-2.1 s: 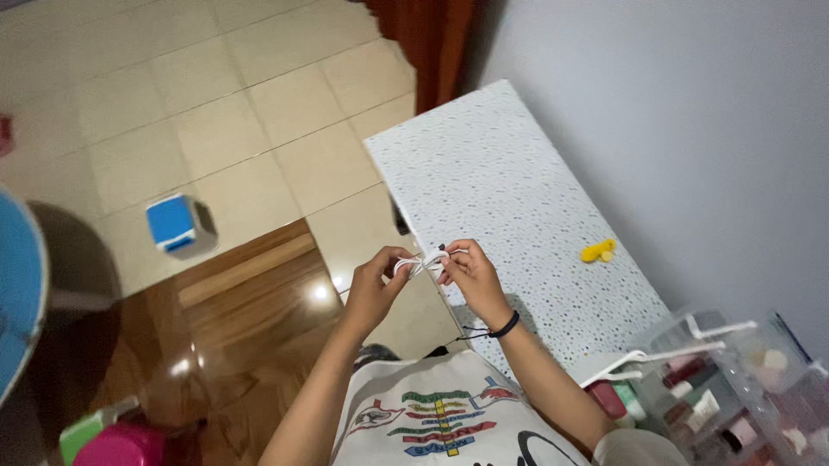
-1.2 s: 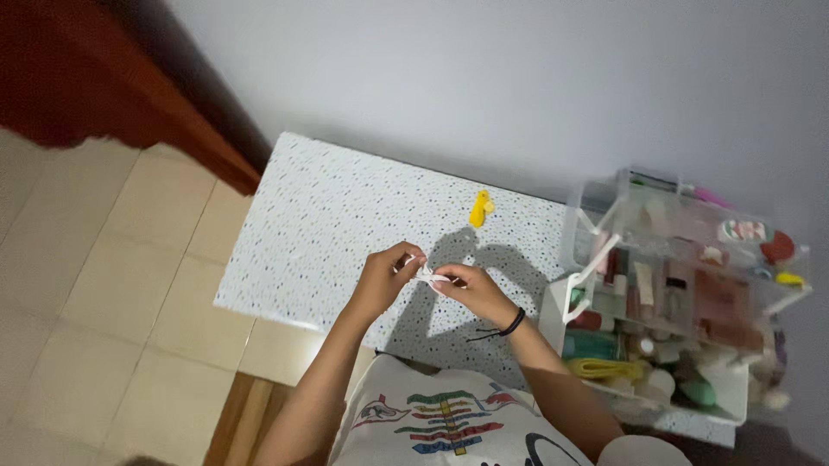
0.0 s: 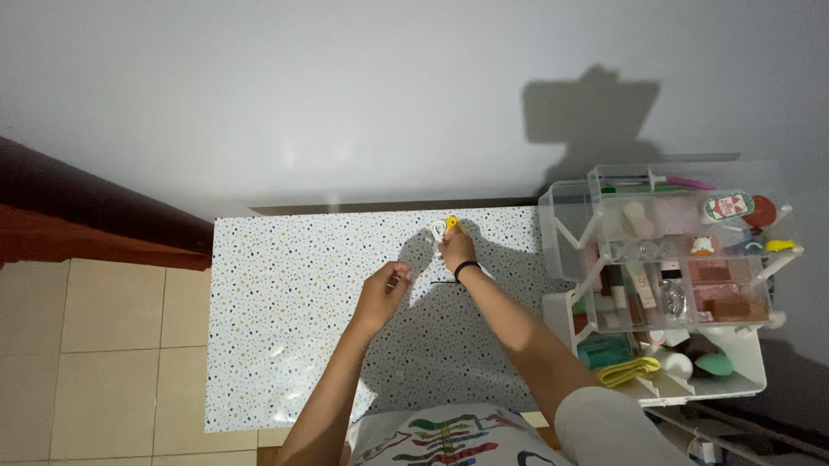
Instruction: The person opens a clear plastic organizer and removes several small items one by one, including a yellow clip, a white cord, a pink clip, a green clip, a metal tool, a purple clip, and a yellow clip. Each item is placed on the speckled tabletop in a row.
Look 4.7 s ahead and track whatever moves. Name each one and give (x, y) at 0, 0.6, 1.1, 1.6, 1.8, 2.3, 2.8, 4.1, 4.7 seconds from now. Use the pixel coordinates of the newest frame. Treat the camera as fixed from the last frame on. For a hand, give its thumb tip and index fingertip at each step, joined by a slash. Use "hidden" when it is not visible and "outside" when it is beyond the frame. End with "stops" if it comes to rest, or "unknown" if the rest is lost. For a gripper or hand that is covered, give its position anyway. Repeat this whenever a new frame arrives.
left hand: (408, 279)/(408, 270) (406, 280)/(406, 273) (450, 289)/(448, 285) (492, 320)/(493, 312) (520, 349)/(521, 343) outside outside outside (790, 391)/(792, 381)
right hand: (436, 242)/(444, 237) (449, 262)/(450, 259) (493, 306)/(491, 297) (526, 344)/(526, 334) (548, 379)/(550, 366) outside outside outside (807, 424)/(807, 409)

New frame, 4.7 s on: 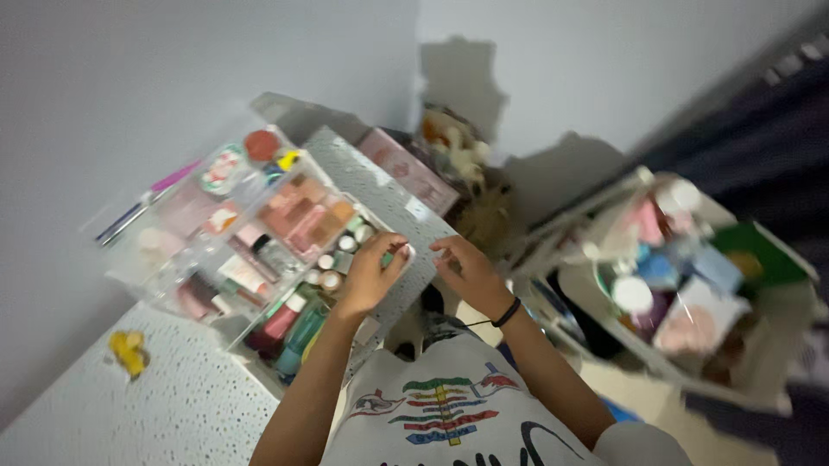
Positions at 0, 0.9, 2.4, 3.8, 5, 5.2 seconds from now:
pink disposable razor: (174, 179) (174, 179) (170, 202) (191, 190) (214, 318) (224, 338)
left hand: (404, 250)/(403, 240) (296, 261)/(288, 260) (193, 244)/(183, 236) (183, 255)/(179, 247) (222, 365)/(219, 360) (242, 386)/(238, 381)
right hand: (435, 261)/(432, 248) (320, 236)/(311, 226) (208, 213)/(190, 196) (207, 193)/(205, 179) (233, 312)/(222, 306) (241, 328)/(234, 325)

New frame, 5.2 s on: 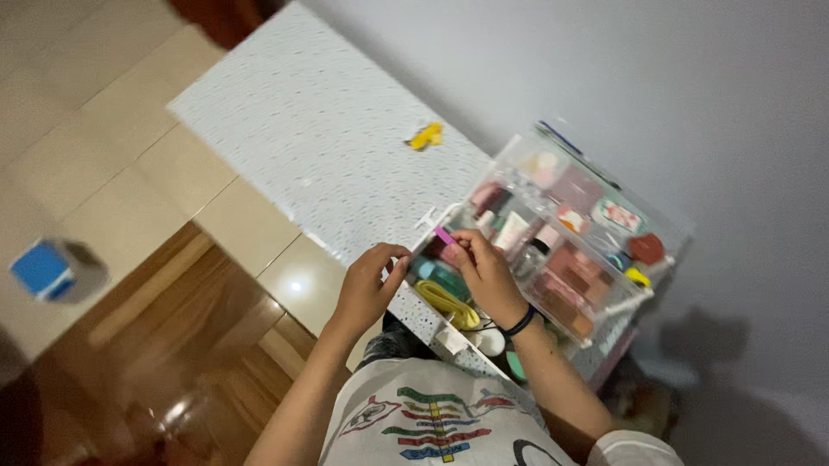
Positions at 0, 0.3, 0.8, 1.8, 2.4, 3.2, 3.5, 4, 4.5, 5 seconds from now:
pink disposable razor: (447, 238) (404, 271) (309, 321) (191, 301) (239, 217) (339, 204) (350, 198) (378, 168) (392, 160) (376, 144)
left hand: (407, 262)/(407, 255) (366, 305)/(364, 297) (278, 364)/(277, 354) (152, 331)/(156, 323) (206, 228)/(212, 221) (294, 177)/(300, 175) (311, 165)/(318, 161) (326, 152)/(332, 150) stops
right hand: (454, 249)/(453, 239) (410, 277)/(411, 268) (317, 324)/(315, 314) (206, 306)/(208, 297) (250, 230)/(255, 223) (337, 213)/(347, 212) (348, 202)/(358, 203) (373, 173)/(383, 177) (389, 162)/(399, 167) (348, 177)/(356, 181)

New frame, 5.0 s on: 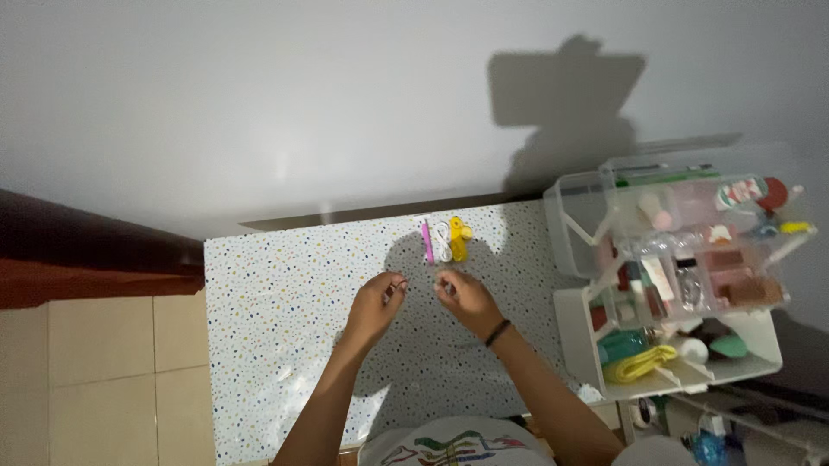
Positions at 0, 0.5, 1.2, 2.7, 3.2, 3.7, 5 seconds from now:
left hand: (404, 286)/(403, 282) (454, 300)/(455, 292) (579, 431)/(581, 422) outside outside (821, 409)/(817, 402) (647, 307)/(639, 299)
right hand: (437, 290)/(441, 287) (488, 325)/(490, 312) (586, 460)/(595, 441) outside outside outside (689, 303)/(685, 289)

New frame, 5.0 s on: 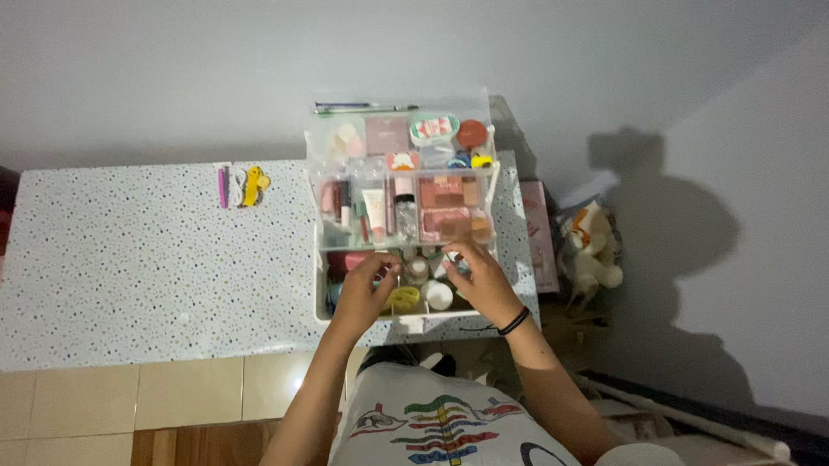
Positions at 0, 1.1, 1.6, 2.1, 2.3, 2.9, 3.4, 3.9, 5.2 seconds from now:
green toothbrush: (363, 111) (363, 111) (363, 111) (354, 125) (360, 126) (362, 117) (360, 166) (344, 239) outside
left hand: (398, 270)/(396, 262) (361, 187)/(359, 180) (350, 178)/(350, 170) (347, 180)/(347, 173) (347, 182)/(346, 174) (345, 186)/(346, 178) (338, 199)/(339, 188) (349, 249)/(348, 236) outside
right hand: (445, 267)/(446, 252) (407, 181)/(412, 170) (376, 165)/(385, 153) (381, 162)/(389, 148) (390, 162)/(396, 146) (405, 147)/(404, 134) (407, 202)/(410, 189) (403, 252)/(401, 239) (364, 410)/(342, 414)

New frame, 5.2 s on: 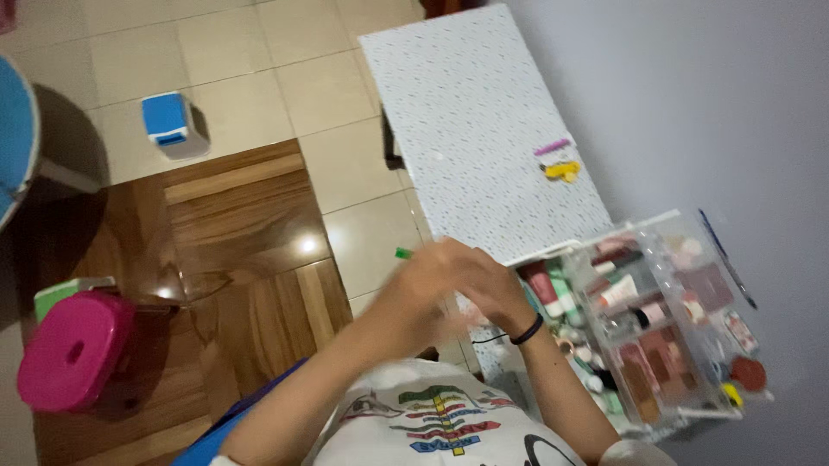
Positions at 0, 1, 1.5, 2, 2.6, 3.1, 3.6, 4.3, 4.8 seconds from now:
green toothbrush: (413, 256) (303, 187) (322, 90) (377, 65) (455, 63) (508, 113) (535, 149) (544, 145) (546, 136)
left hand: (483, 315)/(487, 297) (291, 197)/(291, 189) (305, 98)/(304, 87) (359, 62)/(362, 56) (452, 45)/(463, 34) (502, 63)/(513, 55) (502, 77)/(508, 76) (494, 75)/(498, 75) (488, 72)/(493, 74)
right hand: (456, 281)/(450, 262) (322, 199)/(324, 190) (341, 115)/(343, 106) (389, 103)/(394, 94) (446, 102)/(457, 101) (485, 132)/(490, 137) (512, 160)/(515, 167) (524, 156)/(540, 160) (496, 139)/(507, 138)

